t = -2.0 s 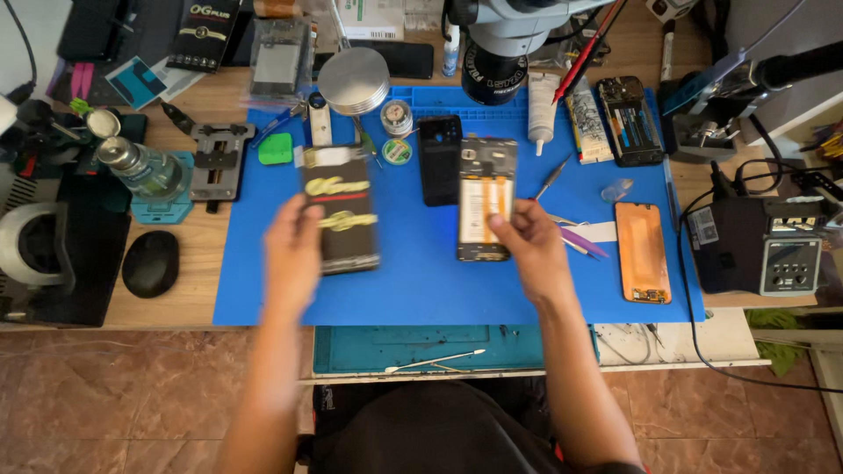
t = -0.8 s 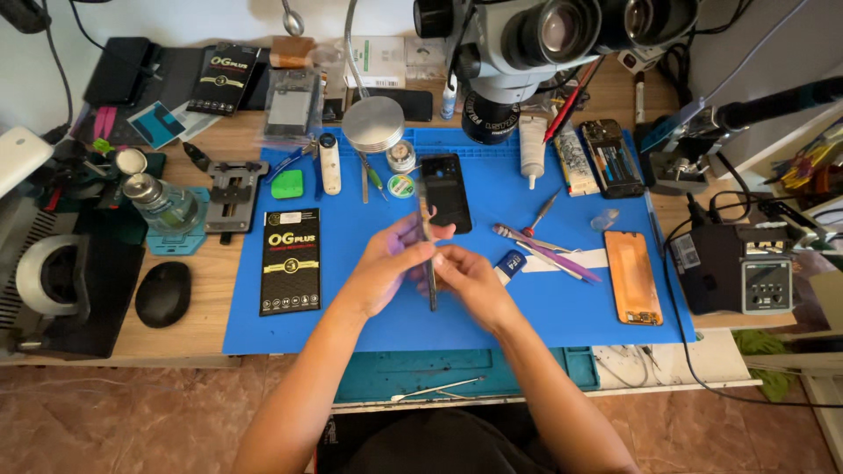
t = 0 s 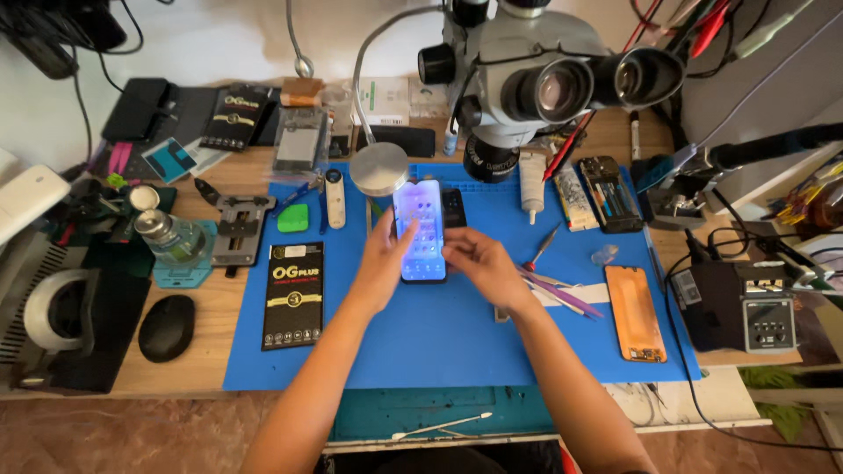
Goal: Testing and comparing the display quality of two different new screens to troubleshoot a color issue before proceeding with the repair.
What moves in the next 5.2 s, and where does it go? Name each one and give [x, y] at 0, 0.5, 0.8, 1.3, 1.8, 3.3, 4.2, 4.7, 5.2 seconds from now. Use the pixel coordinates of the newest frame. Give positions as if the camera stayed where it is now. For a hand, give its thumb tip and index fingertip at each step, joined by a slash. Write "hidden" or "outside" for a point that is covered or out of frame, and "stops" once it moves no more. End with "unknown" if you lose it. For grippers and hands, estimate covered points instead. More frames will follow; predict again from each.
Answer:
open-backed smartphone with new screen: [420, 230] [407, 235] [402, 234] [397, 228] [410, 215] [400, 220] stops
left hand: [429, 226]/[407, 207] [371, 221]/[424, 223] [365, 221]/[419, 219] [361, 219]/[412, 214] [391, 202]/[426, 203] [376, 200]/[417, 203] stops
right hand: [443, 258]/[439, 241] [436, 275]/[431, 255] [430, 285]/[426, 254] [439, 270]/[447, 246] [442, 280]/[446, 249] [426, 283]/[423, 251] [419, 283]/[416, 253] [410, 295]/[402, 259] [424, 282]/[422, 250]

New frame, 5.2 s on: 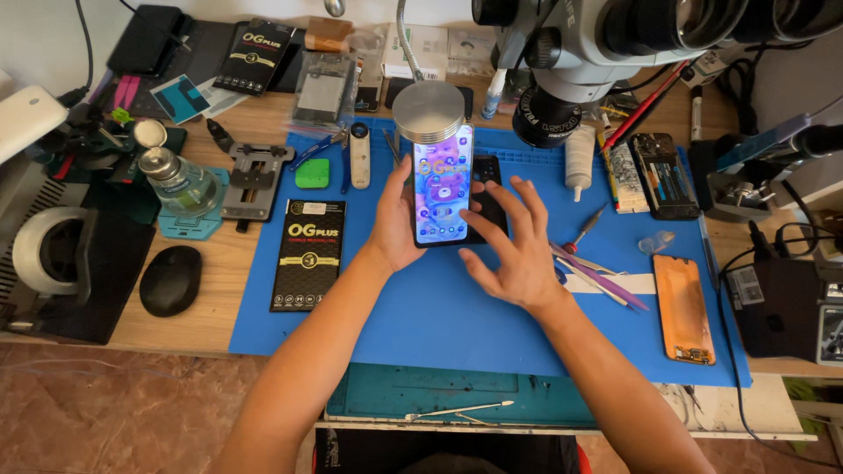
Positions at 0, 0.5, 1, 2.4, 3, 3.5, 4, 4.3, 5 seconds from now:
open-backed smartphone with new screen: [443, 186] [444, 188] [446, 187] [458, 186] [463, 191] [463, 192] [470, 201] [459, 193] [462, 194]
left hand: [414, 159]/[462, 170] [416, 159]/[465, 172] [417, 160]/[467, 177] [436, 177]/[475, 170] [466, 225]/[480, 194] [480, 232]/[486, 200] [478, 237]/[484, 211] [455, 191]/[478, 183] [419, 174]/[481, 182]
right hand: [462, 255]/[462, 219] [471, 248]/[475, 212] [487, 238]/[498, 198] [483, 223]/[490, 176] [486, 221]/[492, 176] [485, 220]/[491, 178] [486, 213]/[488, 190] [486, 225]/[492, 179] [477, 231]/[491, 183]

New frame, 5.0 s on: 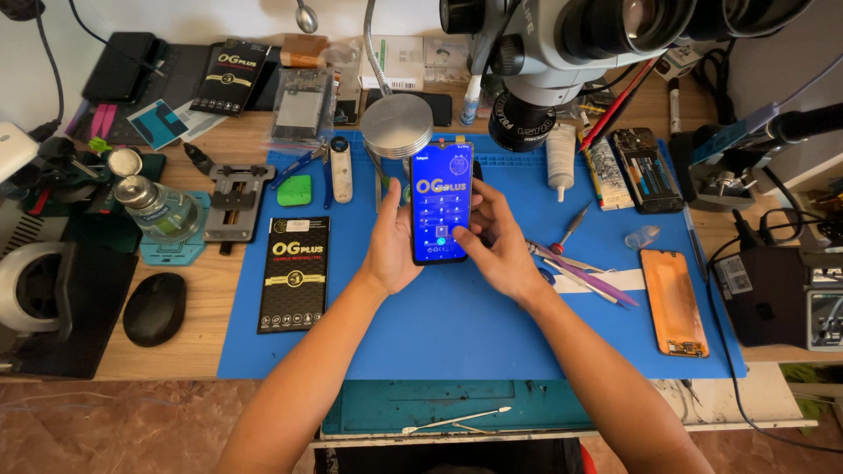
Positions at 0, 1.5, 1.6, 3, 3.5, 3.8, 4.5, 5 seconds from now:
left hand: [396, 186]/[459, 190] [382, 175]/[454, 184] [383, 175]/[454, 183] [387, 181]/[458, 191] [390, 183]/[456, 187] [388, 184]/[458, 190] [390, 183]/[458, 187] [405, 193]/[445, 189]
right hand: [459, 238]/[470, 189] [454, 257]/[470, 183] [454, 257]/[471, 183] [445, 257]/[473, 183] [448, 255]/[470, 183] [450, 255]/[472, 183] [442, 258]/[474, 180] [439, 254]/[475, 179]

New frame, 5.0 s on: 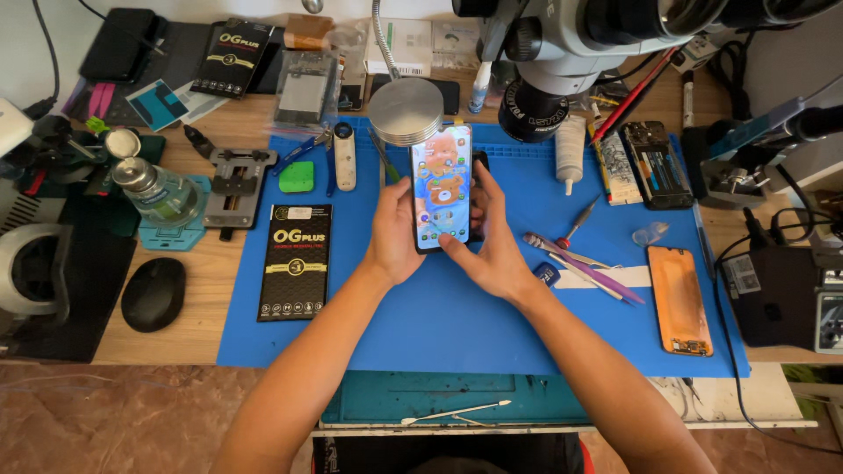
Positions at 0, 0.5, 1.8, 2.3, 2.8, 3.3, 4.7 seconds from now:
left hand: [410, 183]/[451, 180] [425, 180]/[460, 172] [423, 178]/[472, 184] [424, 178]/[470, 179] [421, 177]/[464, 173] stops
right hand: [443, 246]/[482, 170] [461, 225]/[478, 171] [489, 214]/[487, 169] [457, 236]/[491, 161] [446, 241]/[482, 174] [467, 242]/[475, 178] [459, 237]/[470, 180]

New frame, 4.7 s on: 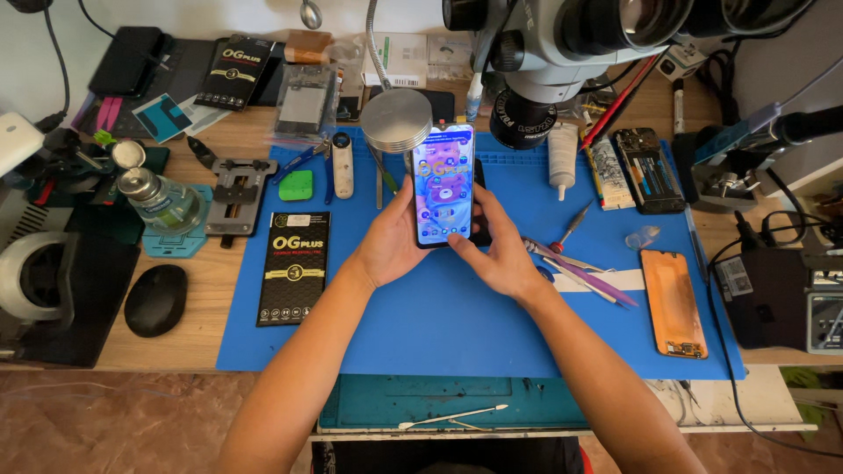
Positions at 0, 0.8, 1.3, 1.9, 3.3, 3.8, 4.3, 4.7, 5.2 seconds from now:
left hand: [413, 183]/[456, 178] [416, 190]/[461, 185] [416, 183]/[464, 193] [420, 186]/[467, 197] [452, 220]/[462, 199] [458, 223]/[459, 201] [452, 226]/[461, 202] [451, 222]/[461, 201] [449, 215]/[462, 200]
right hand: [453, 241]/[463, 186] [437, 252]/[462, 192] [474, 223]/[462, 193] [479, 217]/[469, 213] [473, 220]/[465, 200] [469, 222]/[467, 204] [476, 221]/[466, 203] [473, 220]/[467, 204] [482, 215]/[467, 204]

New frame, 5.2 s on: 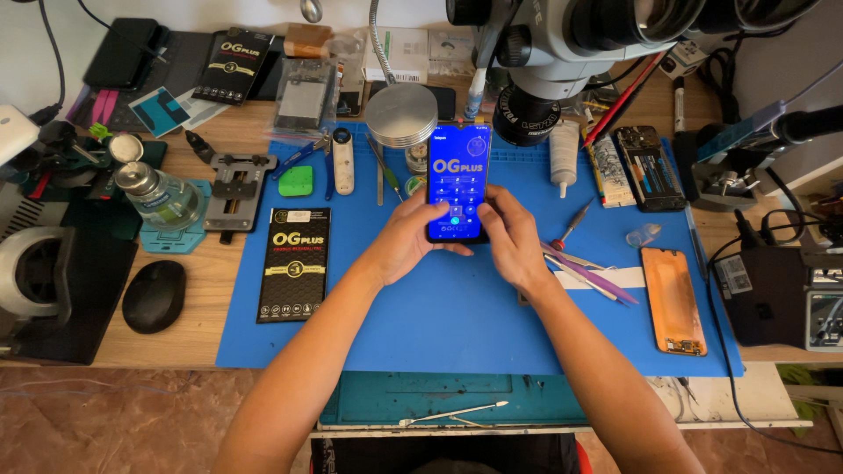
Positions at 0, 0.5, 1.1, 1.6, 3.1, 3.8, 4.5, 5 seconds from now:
open-backed smartphone with new screen: [457, 184] [455, 182] [455, 182] [450, 179] [443, 171] [446, 172] [438, 166] [455, 179]
left hand: [452, 211]/[465, 196] [420, 179]/[468, 186] [414, 176]/[463, 185] [409, 175]/[462, 184] [410, 172]/[453, 178] [410, 171]/[455, 180] [407, 165]/[451, 175] [422, 177]/[463, 187]
right hand: [484, 211]/[470, 200] [487, 208]/[468, 198] [486, 211]/[469, 197] [466, 229]/[467, 189] [474, 220]/[478, 184] [474, 218]/[478, 186] [467, 177]/[464, 165] [480, 187]/[463, 186]

